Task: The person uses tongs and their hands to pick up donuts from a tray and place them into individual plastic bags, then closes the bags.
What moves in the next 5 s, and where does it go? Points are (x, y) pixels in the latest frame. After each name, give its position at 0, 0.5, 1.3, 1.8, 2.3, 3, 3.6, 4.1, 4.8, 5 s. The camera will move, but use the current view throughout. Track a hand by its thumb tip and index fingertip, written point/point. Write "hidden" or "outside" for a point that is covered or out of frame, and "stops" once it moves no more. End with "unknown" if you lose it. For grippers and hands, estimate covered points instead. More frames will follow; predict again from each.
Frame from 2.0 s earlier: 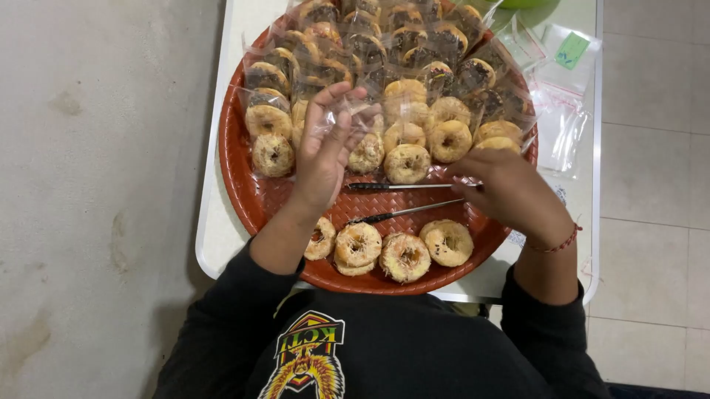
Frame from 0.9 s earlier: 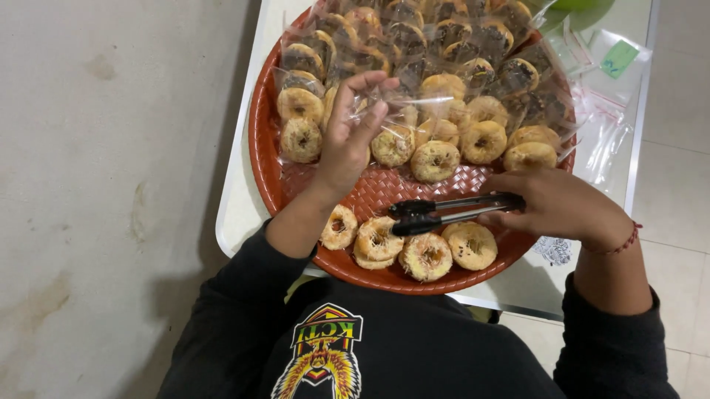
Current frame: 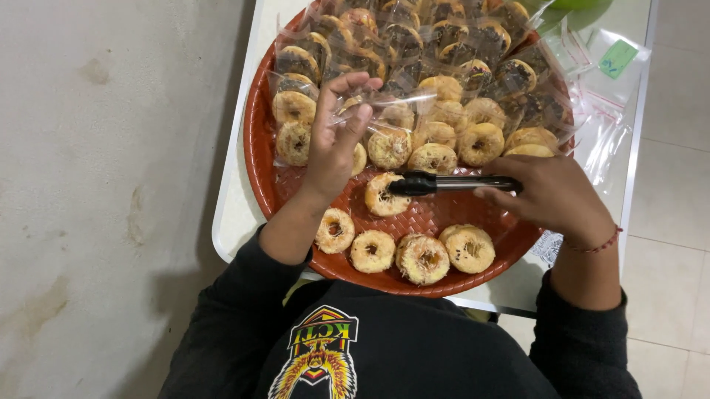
metal tongs with black tips: (457, 183) (466, 198) (463, 205) (451, 199) (463, 186) (494, 163) (482, 163) (484, 155) stops
cheese-topped donut with dark sprinkles: (387, 194) (386, 194) (386, 194) (380, 194) (388, 186) (430, 139) (415, 134) (416, 131) (404, 138) (405, 132)
clear plastic bag: (383, 113) (384, 113) (387, 115) (380, 114) (378, 112) (385, 120) (397, 123) (402, 124) (406, 135) (407, 130)
left hand: (368, 109)/(366, 79) (372, 109)/(369, 81) (380, 113)/(377, 84) (378, 113)/(375, 82) (371, 119)/(368, 79) (373, 137)/(376, 85) (392, 145)/(367, 64) (398, 133)/(369, 76) (397, 135)/(366, 71) (399, 137)/(370, 75)
right hand: (480, 193)/(484, 175) (489, 217)/(488, 177) (472, 218)/(499, 191) (453, 224)/(483, 185) (481, 204)/(492, 183) (505, 185)/(523, 164) (490, 185)/(516, 177) (496, 169)/(525, 171) (493, 179)/(515, 163) (492, 177)/(514, 162)

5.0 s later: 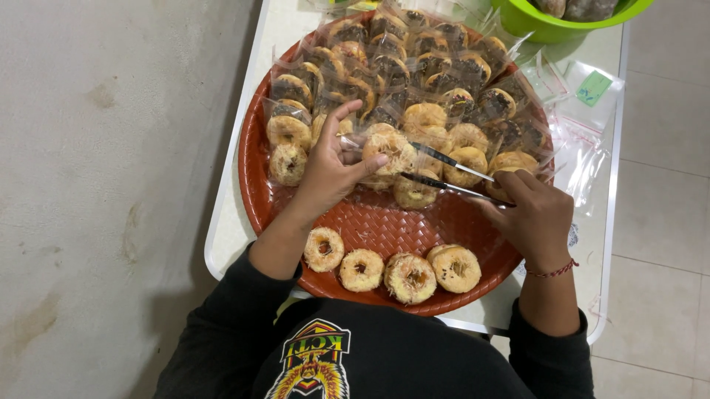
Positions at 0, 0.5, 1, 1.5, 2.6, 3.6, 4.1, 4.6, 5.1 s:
metal tongs with black tips: (460, 177) (453, 183) (454, 183) (448, 182) (423, 235) stops
cheese-topped donut with dark sprinkles: (388, 154) (378, 161) (376, 157) (371, 157) (391, 166) (467, 192) stops
clear plastic bag: (390, 152) (390, 160) (389, 158) (384, 160) (406, 170) (467, 186) stops
clear plastic bag: hidden hidden hidden hidden hidden hidden hidden (578, 165) (678, 150)
left hand: (382, 159)/(356, 101) (395, 173)/(370, 112) (387, 167)/(361, 109) (381, 155)/(354, 99) (388, 174)/(383, 133) (384, 164)/(379, 125) (373, 153)/(371, 125) stops
right hand: (474, 197)/(495, 183) (468, 197)/(489, 184) (471, 198)/(492, 185) (467, 198)/(488, 182) (408, 216)/(418, 163) (495, 191)/(503, 152) (580, 160)/(587, 152) (574, 156)/(574, 155) (667, 165)/(654, 158)

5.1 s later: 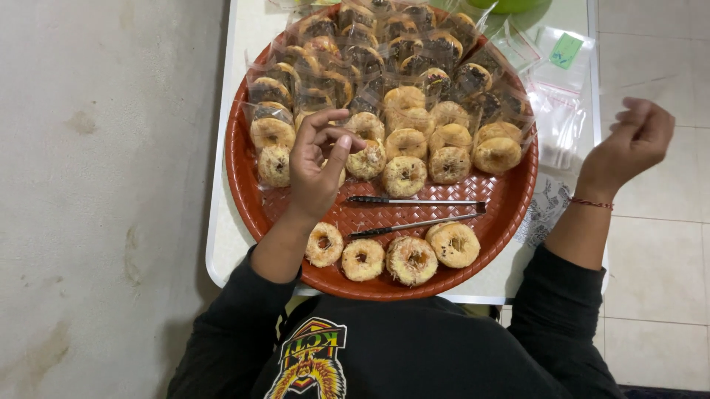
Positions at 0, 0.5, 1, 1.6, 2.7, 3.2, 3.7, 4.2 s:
clear plastic bag: (649, 98) (453, 147) (391, 170) (393, 172) (390, 191) (384, 150) (389, 165) (382, 162)
left hand: (347, 138)/(346, 117) (387, 178)/(395, 148) (387, 173)/(398, 174) (386, 171)/(385, 146) (386, 176)/(386, 147) (335, 120)/(351, 103) (363, 143)/(379, 115) (361, 139)/(386, 131)
right hand: (641, 113)/(627, 108) (459, 159)/(455, 161) (421, 160)/(413, 143) (422, 161)/(424, 155) (420, 230)/(390, 199) (397, 213)/(379, 167) stops

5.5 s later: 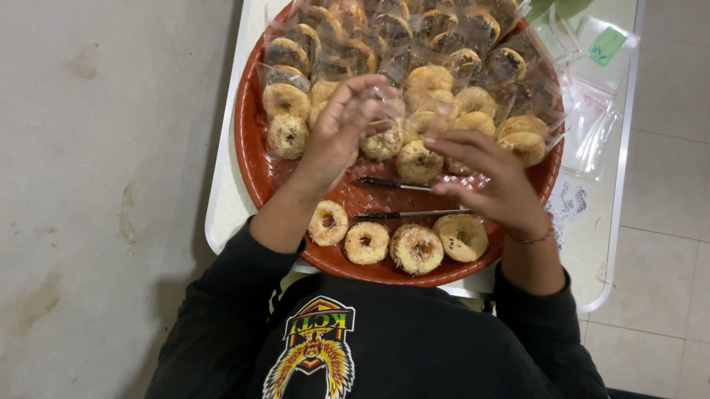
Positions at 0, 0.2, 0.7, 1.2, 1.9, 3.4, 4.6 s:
metal tongs with black tips: (422, 201) (422, 201) (421, 202) (423, 190) (419, 184) (392, 196) (460, 169)
cheese-topped donut: (327, 223) (327, 223) (327, 223) (327, 223) (327, 223) (325, 219) (380, 156)
clear plastic bag: (377, 113) (377, 106) (376, 105) (370, 103) (367, 103) (367, 103) (355, 97)
left hand: (375, 106)/(385, 81) (354, 94)/(363, 73) (350, 96)/(361, 72) (343, 93)/(353, 71) (331, 89)/(349, 65) (337, 92)/(349, 66) (323, 92)/(334, 64)
right hand: (427, 191)/(424, 149) (457, 200)/(449, 184) (433, 217)/(438, 192) (443, 207)/(429, 169) (445, 191)/(429, 182) (418, 193)/(431, 198) (484, 182)/(485, 183)

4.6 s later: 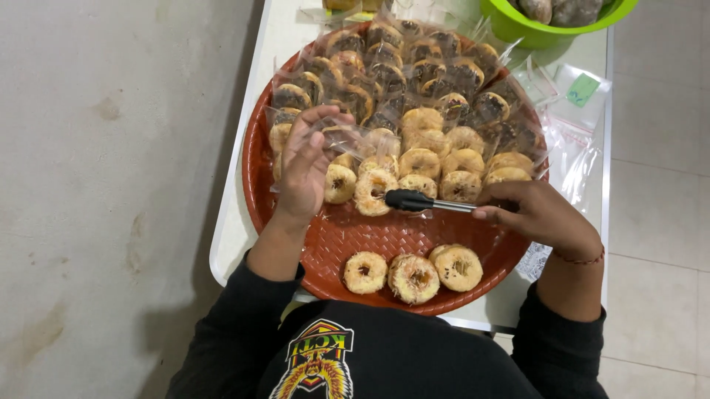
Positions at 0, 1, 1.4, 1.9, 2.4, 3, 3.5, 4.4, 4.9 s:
metal tongs with black tips: (449, 205) (460, 203) (476, 202) (482, 202) (482, 198) (482, 196) (481, 187) (472, 183) (470, 180)
cheese-topped donut: (376, 192) (387, 188) (403, 183) (407, 185) (408, 179) (408, 176) (410, 162) (405, 156) (401, 154)
clear plastic bag: (353, 141) (359, 142) (360, 147) (359, 152) (366, 162) (366, 157) (367, 142) (374, 139) (376, 143)
left hand: (325, 137)/(335, 112) (331, 140)/(340, 113) (345, 155)/(353, 118) (343, 167)/(357, 124) (347, 172)/(361, 129) (347, 165)/(362, 122) (354, 160)/(333, 90) (371, 159)/(365, 119) (376, 166)/(364, 126)
right hand: (475, 216)/(476, 216) (490, 213)/(490, 214) (509, 211)/(513, 218) (512, 211)/(523, 223) (512, 207)/(513, 217) (513, 205)/(511, 211) (512, 199)/(506, 204) (504, 198)/(498, 194) (499, 195)/(493, 193)

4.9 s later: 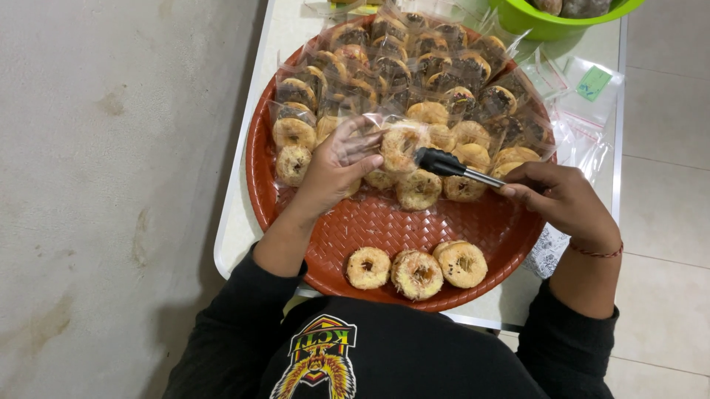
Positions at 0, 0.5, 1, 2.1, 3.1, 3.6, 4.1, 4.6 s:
metal tongs with black tips: (475, 175) (466, 180) (468, 172) (463, 172) (471, 177) (466, 180) (461, 181) (456, 205)
cheese-topped donut: (405, 147) (394, 150) (384, 140) (385, 141) (392, 157) (388, 161) (382, 162) (349, 132)
clear plastic bag: (379, 137) (369, 135) (355, 130) (365, 136) (385, 152) (393, 159) (396, 161) (362, 126)
left hand: (380, 160)/(368, 120) (381, 159)/(369, 124) (368, 147)/(358, 119) (380, 156)/(371, 124) (374, 161)/(371, 131) (382, 166)/(380, 133) (388, 168)/(383, 138) (351, 134)/(337, 107)
right hand: (505, 191)/(499, 189) (493, 197)/(492, 194) (495, 199)/(498, 164) (488, 193)/(490, 162) (497, 199)/(501, 170) (493, 199)/(495, 173) (490, 198)/(490, 171) (480, 223)/(478, 195)

